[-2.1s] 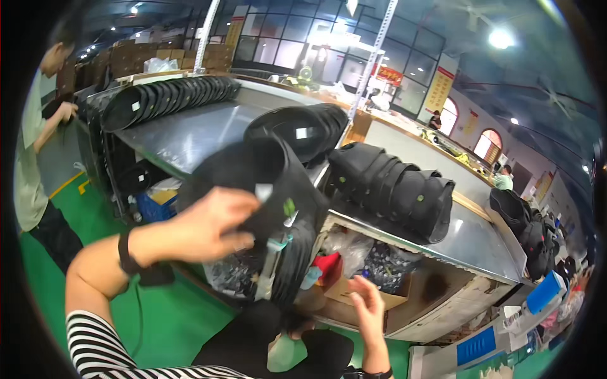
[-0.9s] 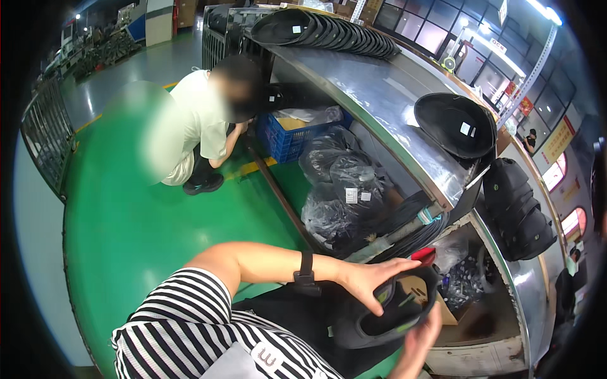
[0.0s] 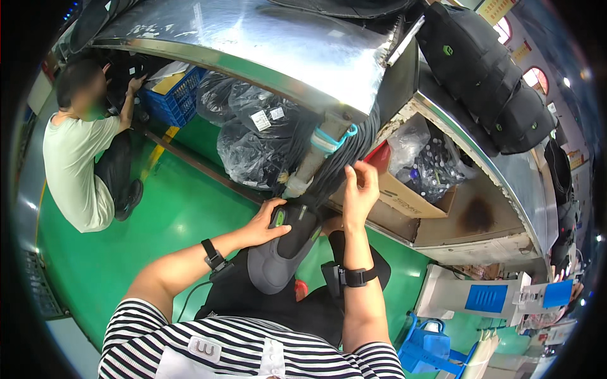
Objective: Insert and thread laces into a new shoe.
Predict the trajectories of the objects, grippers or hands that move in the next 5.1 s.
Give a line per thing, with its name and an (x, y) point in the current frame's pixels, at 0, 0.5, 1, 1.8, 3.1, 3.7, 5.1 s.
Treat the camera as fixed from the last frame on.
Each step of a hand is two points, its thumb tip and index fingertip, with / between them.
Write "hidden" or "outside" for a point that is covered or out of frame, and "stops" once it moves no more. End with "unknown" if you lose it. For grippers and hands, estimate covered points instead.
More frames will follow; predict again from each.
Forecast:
grey shoelace: hidden (272, 305) (243, 287) (272, 308) (260, 307) stops
left hand: (288, 230)/(284, 201) (252, 227)/(290, 230) (111, 255)/(113, 254) (221, 230)/(224, 228) (267, 244)/(273, 237) (271, 243)/(271, 236) (279, 239)/(277, 239)
right hand: (347, 168)/(356, 163) (282, 324)/(281, 322) (415, 275)/(412, 280) (321, 263)/(318, 260) (299, 253)/(301, 245) (299, 253)/(305, 247) (302, 244)/(301, 246)

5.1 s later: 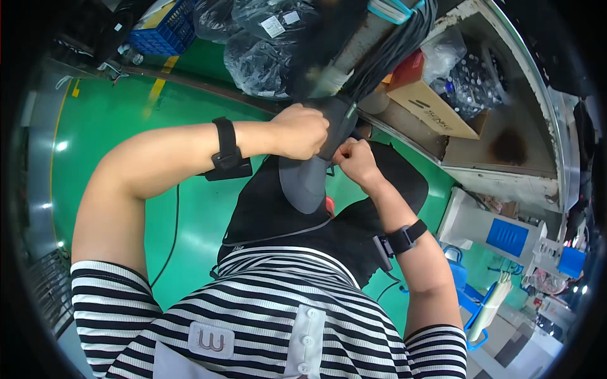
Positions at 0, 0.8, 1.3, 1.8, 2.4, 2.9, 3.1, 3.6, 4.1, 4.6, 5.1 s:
grey and black shoe upper: (318, 161) (310, 152) (316, 151) (330, 164) (336, 153) (331, 155) (329, 151) (333, 151) (345, 155) (342, 151) (351, 144)
grey shoelace: (289, 234) (289, 232) (459, 164) (417, 205) (240, 159) (313, 163) (313, 163) (313, 164) (313, 161) (313, 158) (287, 150)
left hand: (311, 150)/(308, 151) (252, 172)/(247, 172) (304, 235)/(311, 210) (315, 153)/(320, 145) (89, 156)/(91, 149) (291, 142)/(285, 142) (297, 148)/(294, 146) (303, 147)/(292, 150) (299, 147)/(313, 139) (316, 143)/(310, 141) (328, 184)/(334, 147)
right hand: (336, 155)/(335, 158) (320, 152)/(311, 143) (570, 231)/(571, 211) (576, 283)/(580, 268) (336, 168)/(332, 172) (346, 168)/(354, 156) (344, 165)/(348, 153) (330, 163)/(339, 161) (326, 157)/(331, 159) (335, 154)/(334, 150) (356, 164)/(345, 165)

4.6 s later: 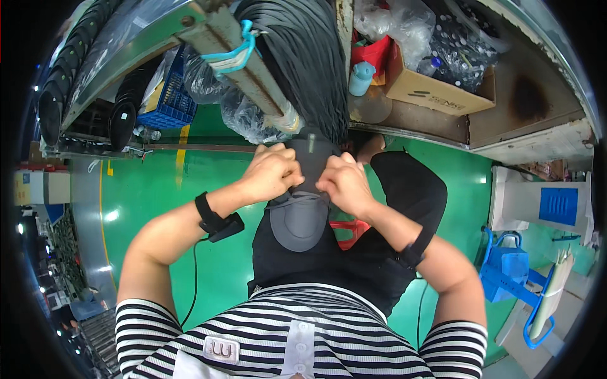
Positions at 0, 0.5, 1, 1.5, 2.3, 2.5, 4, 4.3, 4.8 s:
grey and black shoe upper: (303, 191) (270, 197) (270, 197) (266, 197) (287, 199) (282, 195) (302, 209) (304, 206) (305, 202)
grey shoelace: (302, 198) (256, 205) (297, 194) (301, 198) (299, 197) (298, 196) (321, 204) (321, 199) (309, 194)
left hand: (299, 184)/(294, 183) (306, 224)/(305, 187) (136, 175)/(139, 172) (274, 186)/(272, 188) (283, 182)/(278, 173) (280, 181)/(284, 168) (314, 182)/(311, 179) (305, 182)/(307, 176) (321, 153)/(316, 152)
right hand: (322, 187)/(321, 184) (316, 202)/(306, 205) (483, 188)/(482, 179) (338, 190)/(337, 187) (334, 188)/(335, 185) (340, 184)/(331, 168) (345, 195)/(334, 187) (346, 196)/(345, 194) (324, 177)/(326, 174)

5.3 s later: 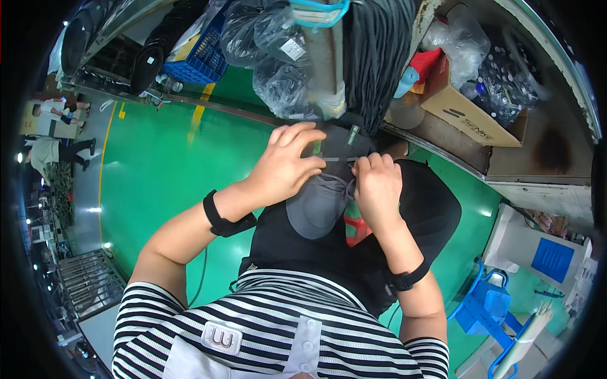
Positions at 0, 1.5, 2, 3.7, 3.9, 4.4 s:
left hand: (318, 173)/(318, 168) (274, 132)/(273, 125) (318, 174)/(319, 169) (306, 167)/(308, 165) (301, 149)/(312, 133) (306, 153)/(304, 147)
right hand: (358, 169)/(360, 170) (408, 188)/(410, 180) (384, 177)/(382, 167) (475, 236)/(472, 239) (399, 176)/(397, 175) (370, 175)/(375, 173)

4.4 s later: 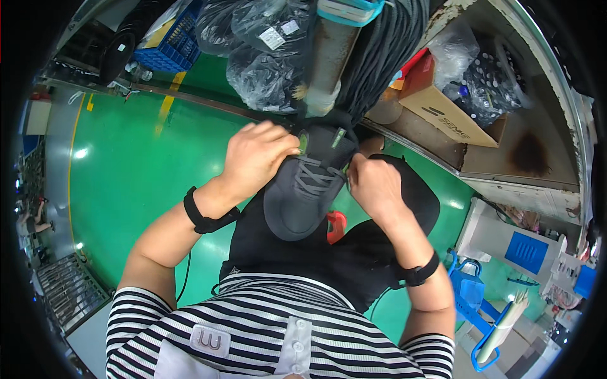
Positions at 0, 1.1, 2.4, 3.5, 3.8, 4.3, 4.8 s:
left hand: (292, 151)/(290, 145) (290, 153)/(297, 141) (243, 120)/(249, 119) (296, 142)/(290, 143) (301, 143)/(292, 142) (290, 143)/(298, 133) (295, 142)/(298, 131)
right hand: (354, 173)/(360, 172) (347, 169)/(352, 168) (426, 177)/(426, 163) (353, 167)/(357, 154) (341, 161)/(343, 160) (339, 161)/(341, 162) (311, 141)/(310, 136)

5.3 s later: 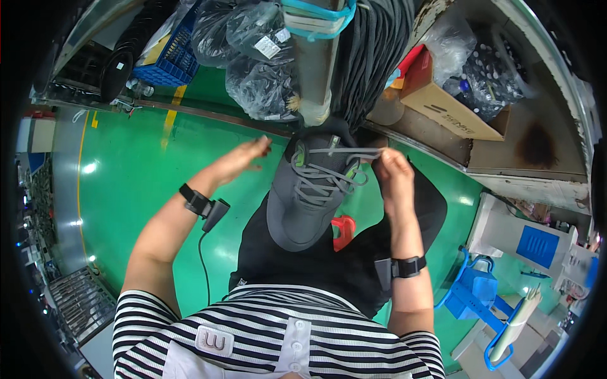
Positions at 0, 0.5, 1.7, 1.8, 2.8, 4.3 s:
grey and black shoe upper: (313, 188) (97, 269) hidden hidden hidden hidden
grey and black shoe upper: hidden hidden (499, 358) (448, 313) (318, 191) (314, 184)
left hand: (268, 138)/(274, 144) (213, 356)/(203, 278) (321, 270)/(401, 227) (335, 269)/(402, 205) (322, 162)/(304, 133) (164, 187)/(167, 181)
right hand: (381, 153)/(375, 149) (380, 179)/(375, 136) (557, 260)/(560, 219) (536, 224)/(524, 178) (401, 38)/(411, 27) (448, 204)/(440, 200)

